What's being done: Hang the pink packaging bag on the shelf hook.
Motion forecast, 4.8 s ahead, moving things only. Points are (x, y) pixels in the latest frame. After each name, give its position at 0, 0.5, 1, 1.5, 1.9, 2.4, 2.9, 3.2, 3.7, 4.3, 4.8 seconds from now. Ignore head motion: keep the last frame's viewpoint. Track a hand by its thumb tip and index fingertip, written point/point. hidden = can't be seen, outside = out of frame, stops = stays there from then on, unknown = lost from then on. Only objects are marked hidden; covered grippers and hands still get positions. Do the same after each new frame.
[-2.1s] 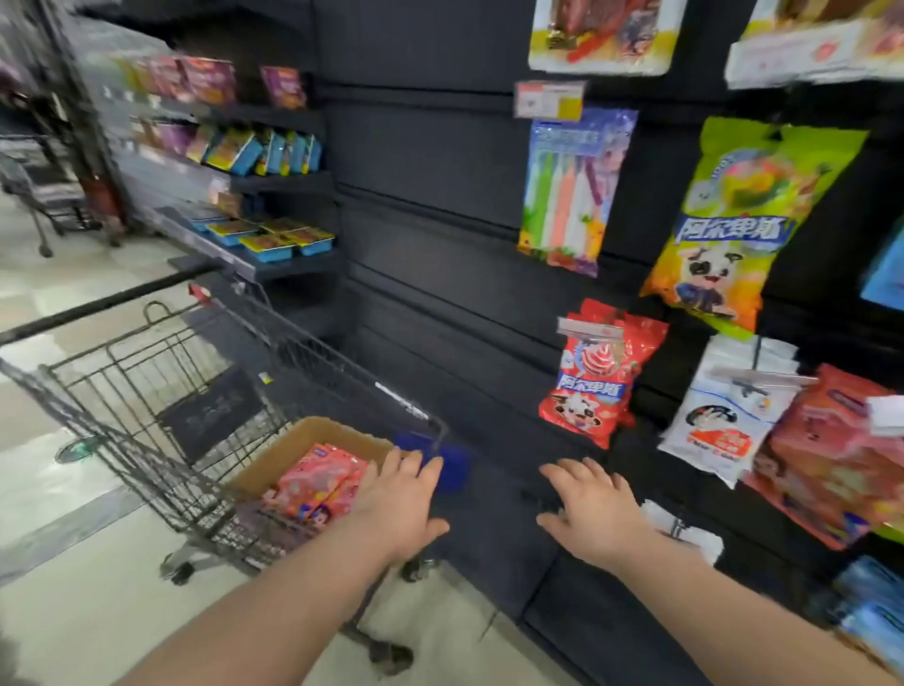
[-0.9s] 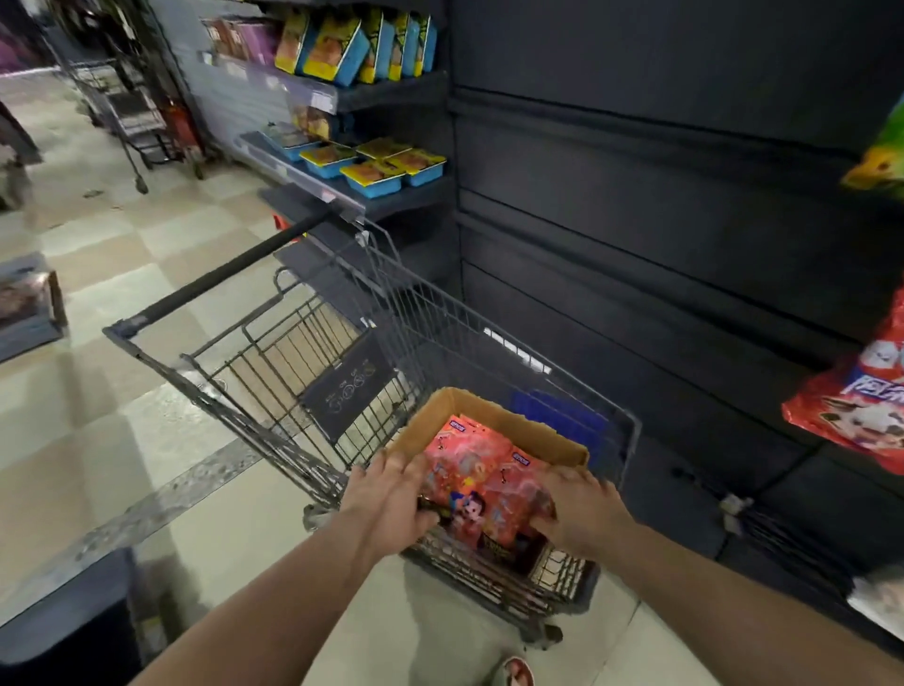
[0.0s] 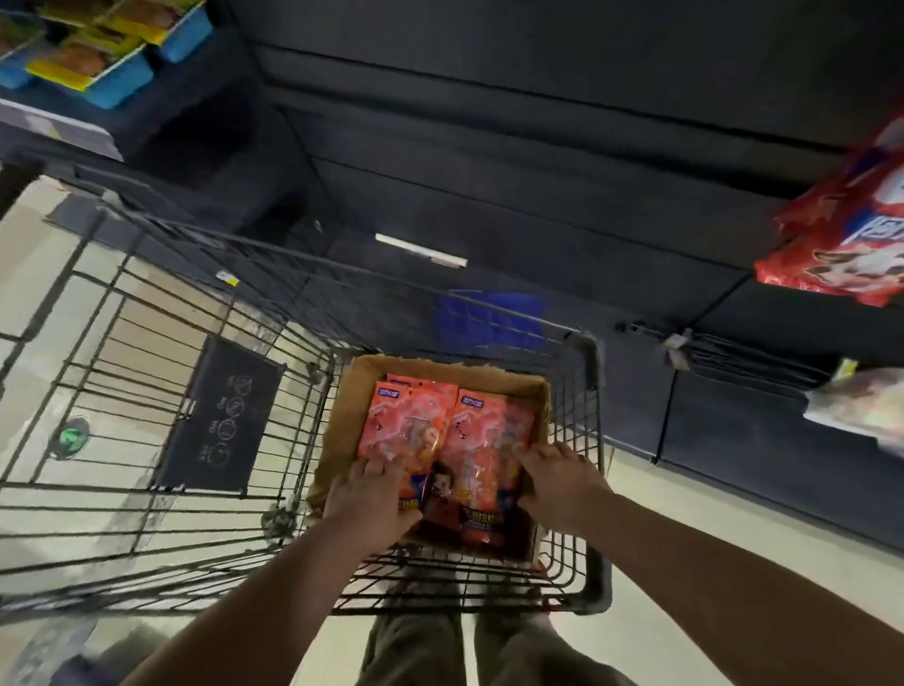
pink candy bag: (484, 460) (484, 460) (484, 460) (482, 458) (480, 457) (472, 451) (503, 445) (566, 487) outside hidden hidden
pink candy bag: (403, 438) (403, 438) (403, 438) (407, 447) (409, 450) (391, 439) (403, 413) (444, 416) (736, 662) outside outside
left hand: (423, 505)/(401, 442) (397, 466)/(385, 427) (397, 465)/(384, 434) (394, 449)/(376, 438) (393, 460)/(390, 457) (376, 442)/(377, 442) (385, 397)/(382, 407) (424, 399)/(426, 399) (713, 624)/(702, 618) outside outside
right hand: (516, 495)/(512, 436) (476, 492)/(487, 458) (482, 486)/(509, 461) (484, 469)/(522, 469) (484, 474)/(489, 477) (485, 462)/(486, 470) (526, 455)/(519, 456) (600, 495)/(590, 496) outside unknown

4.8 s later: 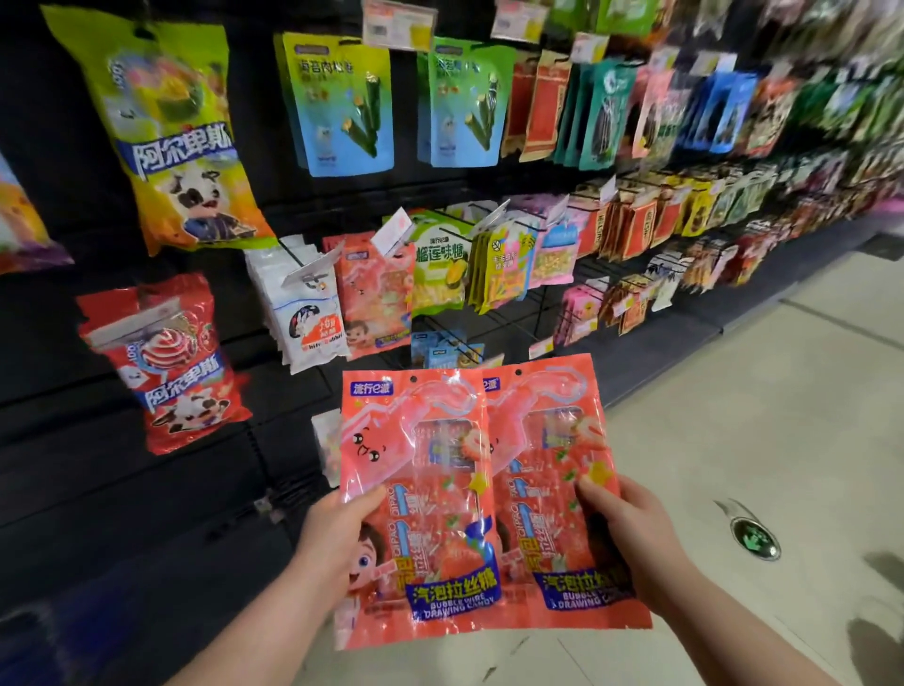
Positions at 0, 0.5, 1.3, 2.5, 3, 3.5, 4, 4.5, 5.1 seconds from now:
pink candy bag: (558, 492) (503, 384) (459, 321) (446, 317) (445, 312) (419, 298) (397, 278) (397, 278) hidden
pink candy bag: (418, 504) (392, 428) (383, 408) (370, 412) (365, 414) (374, 412) (385, 412) (414, 380) (412, 374)
left hand: (386, 492)/(391, 495) (369, 399)/(374, 402) (390, 375)/(390, 377) (377, 366)/(374, 374) (378, 363)/(373, 371) (383, 361)/(380, 367) (388, 361)/(387, 365) (411, 336)/(412, 335) (410, 331)/(408, 330)
right hand: (573, 477)/(566, 485) (517, 373)/(514, 383) (466, 317)/(466, 325) (451, 311)/(445, 318) (449, 303)/(447, 311) (424, 293)/(425, 299) (425, 300)/(427, 300) (459, 333)/(452, 331) (456, 324)/(449, 324)

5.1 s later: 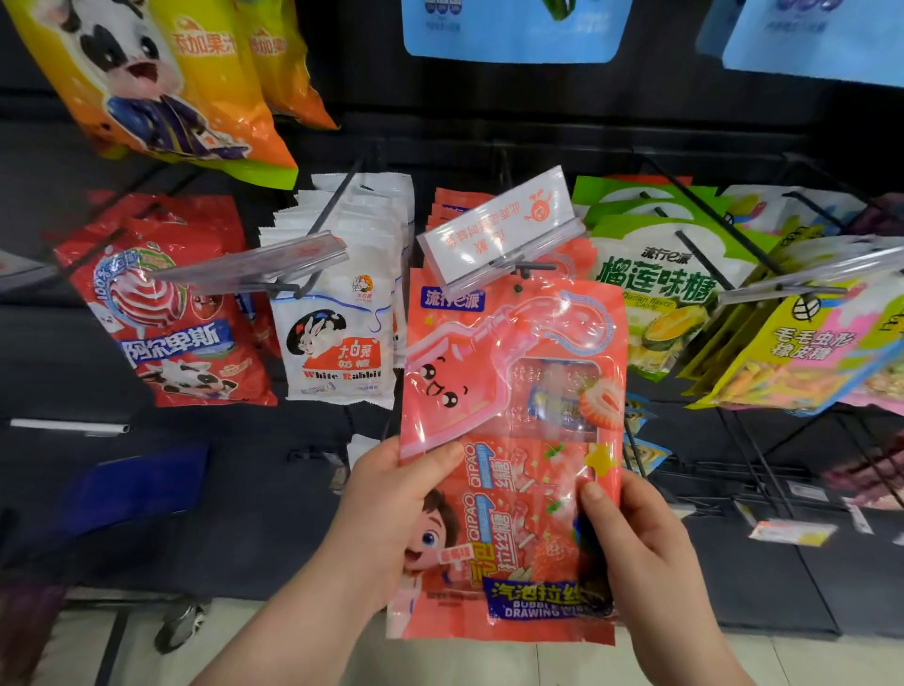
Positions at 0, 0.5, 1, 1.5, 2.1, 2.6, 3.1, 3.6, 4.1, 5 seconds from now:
pink candy bag: (508, 453) (508, 438) (499, 372) (487, 335) (494, 323) stops
left hand: (461, 453)/(464, 446) (465, 426)/(468, 421) (470, 339)/(456, 346) (468, 357)/(437, 342) (396, 467)/(361, 364) outside unknown
right hand: (579, 483)/(563, 476) (574, 453)/(567, 474) (553, 359)/(550, 382) (545, 377)/(565, 367) (477, 457)/(475, 372) outside/(176, 583) unknown

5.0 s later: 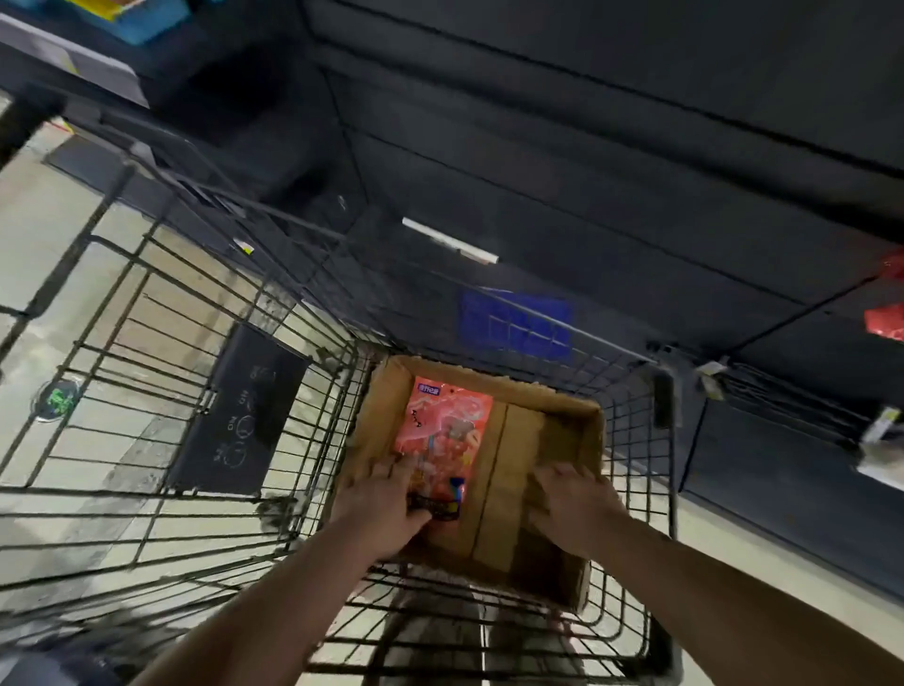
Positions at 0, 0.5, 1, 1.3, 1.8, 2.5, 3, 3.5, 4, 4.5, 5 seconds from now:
pink candy bag: (438, 446) (438, 446) (439, 452) (459, 466) (464, 457) (560, 439) outside outside outside outside outside
left hand: (433, 506)/(413, 448) (413, 477)/(400, 439) (422, 461)/(411, 449) (438, 471)/(413, 457) (448, 459)/(438, 451) (535, 434)/(525, 412) outside/(880, 664) outside outside outside outside
right hand: (524, 506)/(529, 462) (457, 475)/(474, 456) (446, 456)/(466, 458) (476, 476)/(478, 477) (492, 467)/(486, 463) (601, 465)/(593, 460) outside outside outside outside outside

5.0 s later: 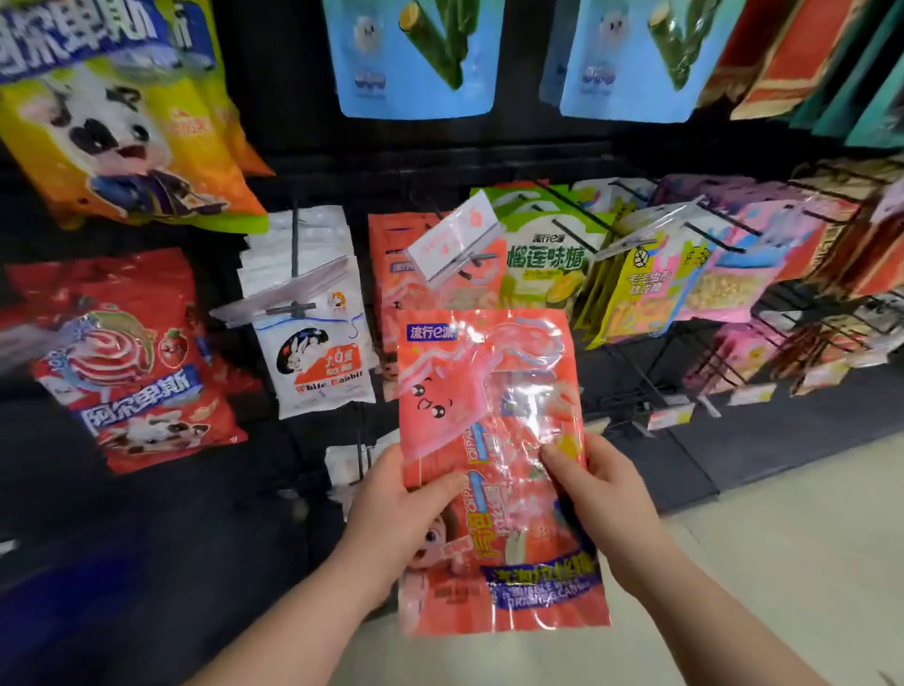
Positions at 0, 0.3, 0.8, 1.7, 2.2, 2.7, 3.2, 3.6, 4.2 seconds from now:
pink candy bag: (497, 470) (490, 453) (475, 430) (463, 395) (442, 370) (431, 345) (429, 323) stops
left hand: (462, 477)/(451, 451) (476, 448)/(464, 425) (470, 426)/(454, 406) (456, 383)/(441, 370) (437, 338)/(423, 337) (427, 348)/(408, 343) (445, 394)/(413, 338) (313, 523)/(255, 442) unknown
right hand: (540, 442)/(535, 447) (545, 413)/(538, 417) (531, 391)/(526, 397) (508, 352)/(507, 365) (480, 317)/(493, 331) (478, 332)/(483, 337) (478, 370)/(472, 322) (404, 463)/(378, 395) outside

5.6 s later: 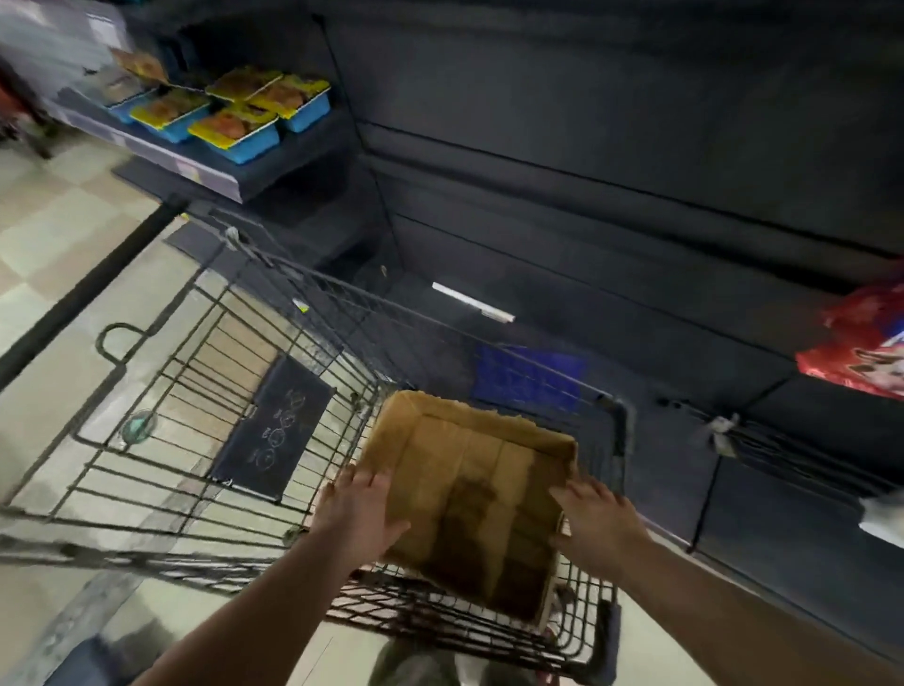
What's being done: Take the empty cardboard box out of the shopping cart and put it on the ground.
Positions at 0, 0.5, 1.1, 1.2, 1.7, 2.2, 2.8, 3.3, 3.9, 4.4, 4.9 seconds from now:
open cardboard box: (466, 502) (466, 502) (461, 497) (461, 499) (441, 477) (435, 456) (713, 682) outside hidden hidden hidden
left hand: (412, 512)/(387, 455) (388, 484)/(377, 439) (385, 475)/(365, 450) (390, 474)/(373, 459) (366, 445)/(349, 429) (346, 405)/(326, 387) (557, 493)/(528, 444) outside unknown
right hand: (545, 533)/(547, 482) (536, 540)/(563, 510) (537, 537)/(567, 542) (536, 534)/(565, 543) (525, 515)/(546, 513) (543, 499)/(579, 494) outside unknown

